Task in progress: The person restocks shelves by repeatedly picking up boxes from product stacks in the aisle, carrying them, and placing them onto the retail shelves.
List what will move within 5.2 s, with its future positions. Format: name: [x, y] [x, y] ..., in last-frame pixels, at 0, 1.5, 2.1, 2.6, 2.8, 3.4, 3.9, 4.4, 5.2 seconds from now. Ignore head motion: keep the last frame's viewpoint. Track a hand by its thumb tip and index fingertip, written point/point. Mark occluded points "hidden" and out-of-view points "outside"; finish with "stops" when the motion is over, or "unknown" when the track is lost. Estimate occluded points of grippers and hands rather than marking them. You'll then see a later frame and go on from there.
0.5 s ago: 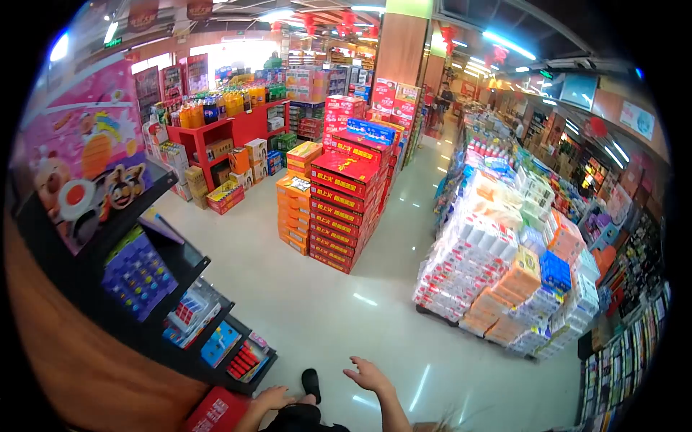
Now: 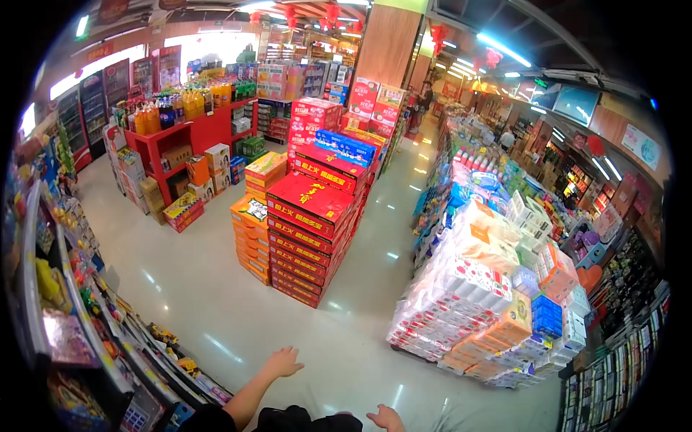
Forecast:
blue mosquito repellent box: [354, 152] [356, 140] [352, 161] [342, 247] [330, 285] outside hidden hidden hidden
left hand: [302, 366]/[296, 353] [345, 152]/[337, 144] [341, 179]/[333, 174] [338, 274]/[328, 280] [333, 312]/[326, 323] outside unknown
right hand: [362, 415]/[374, 407] [366, 163]/[374, 161] [364, 176]/[368, 172] [348, 249]/[345, 241] [331, 281]/[328, 272] outside unknown

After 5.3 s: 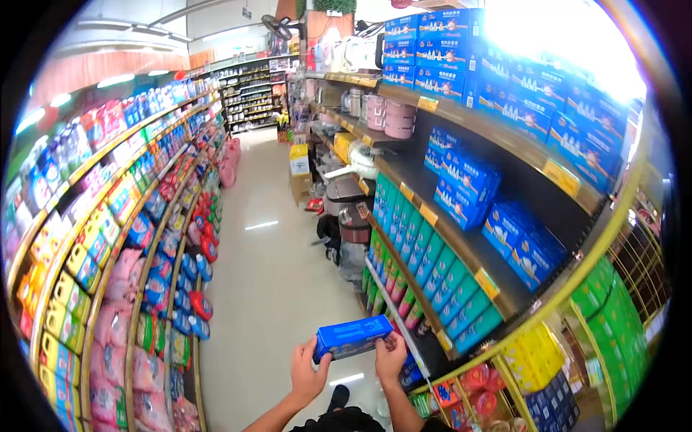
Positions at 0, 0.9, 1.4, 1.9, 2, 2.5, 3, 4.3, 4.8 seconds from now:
blue mosquito repellent box: [354, 337] [416, 152] [430, 158] [427, 155] [427, 155] hidden hidden hidden hidden
left hand: [328, 357]/[315, 338] [398, 145]/[401, 138] [419, 153]/[423, 150] [399, 218]/[410, 208] [395, 281]/[407, 279] [372, 396]/[384, 393] outside unknown
right hand: [378, 340]/[387, 333] [413, 165]/[434, 168] [423, 161]/[436, 159] [385, 255]/[398, 250] [380, 295]/[395, 294] outside outside unknown

